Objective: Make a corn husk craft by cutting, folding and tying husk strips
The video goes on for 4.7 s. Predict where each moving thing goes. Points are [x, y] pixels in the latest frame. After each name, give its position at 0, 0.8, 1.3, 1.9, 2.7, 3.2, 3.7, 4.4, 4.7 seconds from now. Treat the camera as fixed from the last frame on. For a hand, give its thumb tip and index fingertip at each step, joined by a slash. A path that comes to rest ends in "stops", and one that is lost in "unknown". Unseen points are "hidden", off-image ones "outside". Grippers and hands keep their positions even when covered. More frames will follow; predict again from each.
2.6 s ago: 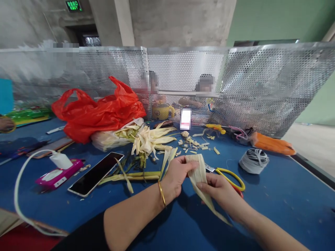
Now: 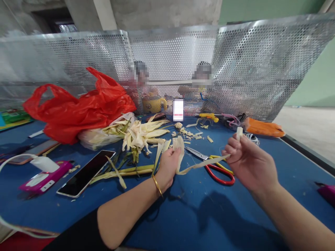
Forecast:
pale corn husk strips: [180, 153] [191, 167] [192, 169] [196, 177] [196, 180] [179, 154] [169, 154] [191, 174] [197, 183]
left hand: [182, 147]/[183, 153] [199, 155]/[199, 161] [199, 158]/[200, 165] [200, 157]/[201, 166] [201, 159]/[199, 165] [175, 142]/[175, 148] [168, 135]/[169, 137] [203, 159]/[203, 163] [207, 164]/[206, 165]
right hand: [238, 137]/[238, 144] [196, 168]/[200, 174] [217, 144]/[216, 142] [203, 157]/[210, 166] [201, 158]/[203, 164] unknown

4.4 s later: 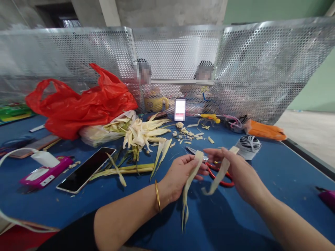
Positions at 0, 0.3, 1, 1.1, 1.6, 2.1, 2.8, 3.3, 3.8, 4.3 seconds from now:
pale corn husk strips: [192, 174] [198, 183] [212, 174] [217, 174] [242, 158] [210, 169] [204, 158] [202, 164] [200, 158] [172, 145]
left hand: [205, 160]/[204, 163] [208, 164]/[207, 166] [216, 177]/[208, 187] [217, 178]/[209, 188] [193, 160]/[196, 164] [211, 167]/[211, 179] [204, 161]/[205, 170] [200, 165]/[197, 177] [188, 152]/[187, 151] [174, 138]/[179, 143]
right hand: [216, 148]/[204, 155] [199, 164]/[191, 162] [221, 142]/[224, 151] [224, 142]/[224, 147] [263, 128]/[254, 139] [207, 154]/[202, 154] [213, 150]/[211, 144] [206, 158]/[204, 161] [209, 163]/[215, 170] [173, 151]/[178, 161]

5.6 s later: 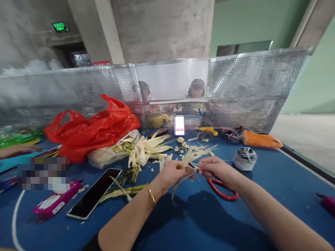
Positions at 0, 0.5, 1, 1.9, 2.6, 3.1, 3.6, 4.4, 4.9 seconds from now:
pale corn husk strips: [188, 159] [182, 157] [186, 160] [179, 158] [180, 159] [180, 158] [171, 153] [178, 158] [180, 159]
left hand: [196, 167]/[194, 174] [194, 166]/[190, 174] [199, 171]/[194, 174] [192, 164]/[188, 168] [194, 166]/[190, 168] [192, 166]/[189, 168] [184, 157]/[180, 160] [192, 163]/[187, 167] [193, 163]/[189, 169]
right hand: [196, 164]/[201, 174] [199, 163]/[197, 157] [195, 159]/[202, 169] [188, 166]/[193, 171] [191, 164]/[195, 170] [192, 168]/[193, 173] [189, 167]/[193, 173] [190, 166]/[193, 171] [192, 170]/[190, 174]

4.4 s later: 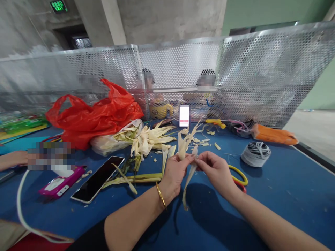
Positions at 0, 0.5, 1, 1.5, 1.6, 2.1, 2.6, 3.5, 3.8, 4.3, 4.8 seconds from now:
pale corn husk strips: [183, 149] [186, 151] [185, 150] [175, 145] [174, 145] [175, 145] [179, 148] [161, 139] [169, 141] [170, 141] [187, 163]
left hand: [199, 155]/[193, 159] [201, 156]/[194, 161] [201, 157]/[193, 163] [187, 146]/[183, 153] [186, 145]/[182, 152] [188, 147]/[184, 149] [195, 153]/[188, 159] unknown
right hand: [196, 158]/[199, 164] [199, 162]/[196, 167] [198, 167]/[193, 169] [194, 165]/[196, 171] [193, 165]/[196, 170] [203, 156]/[202, 149] [191, 160]/[196, 170] [202, 156]/[204, 164] [208, 149]/[206, 149] [208, 156]/[206, 161] [202, 165]/[203, 169]

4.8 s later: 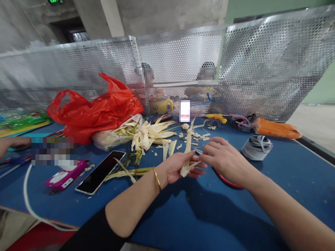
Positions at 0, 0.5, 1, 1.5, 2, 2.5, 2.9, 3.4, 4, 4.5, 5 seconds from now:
pale corn husk strips: [187, 157] [194, 150] [199, 154] [183, 159] [185, 163] [190, 146] [204, 150] [204, 151] [201, 141] [204, 148] [204, 153]
left hand: [195, 150]/[200, 160] [203, 153]/[199, 170] [209, 164]/[202, 175] [186, 138]/[189, 147] [187, 140]/[189, 151] [206, 159]/[196, 161] [209, 175]/[206, 170] [203, 152]/[195, 164] [197, 147]/[191, 159] [202, 150]/[200, 166] [201, 158]/[198, 168]
right hand: [203, 158]/[203, 162] [202, 157]/[206, 160] [225, 131]/[223, 136] [195, 157]/[202, 155] [188, 166]/[194, 165] [196, 152]/[194, 148] [195, 154]/[197, 159] [213, 139]/[214, 143] [209, 140]/[207, 140] [201, 147]/[205, 156] [201, 147]/[202, 156]

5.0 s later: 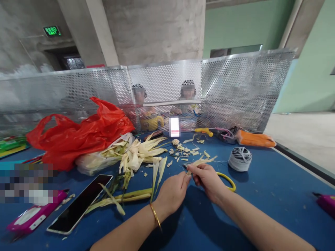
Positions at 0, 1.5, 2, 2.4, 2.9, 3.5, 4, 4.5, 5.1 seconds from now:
pale corn husk strips: [191, 169] [186, 169] [187, 170] [181, 173] [176, 183] [167, 199] [168, 201] [172, 207] [171, 202]
grey-white thread spool: [240, 159] [240, 159] [240, 159] [240, 159] [240, 159] [240, 159] [234, 163] [229, 164] [230, 160]
left hand: [188, 174]/[188, 185] [185, 167]/[187, 180] [185, 173]/[186, 184] [182, 175]/[184, 185] [187, 177]/[185, 186] [186, 175]/[185, 182] [185, 175]/[184, 180] [188, 179]/[185, 185] [182, 176]/[182, 178]
right hand: [187, 164]/[190, 172] [185, 168]/[187, 174] [193, 162]/[196, 165] [186, 177]/[181, 170] [206, 160]/[203, 164] [214, 162]/[213, 164] [202, 172]/[197, 172] [189, 199]/[182, 194] [229, 159]/[231, 152]

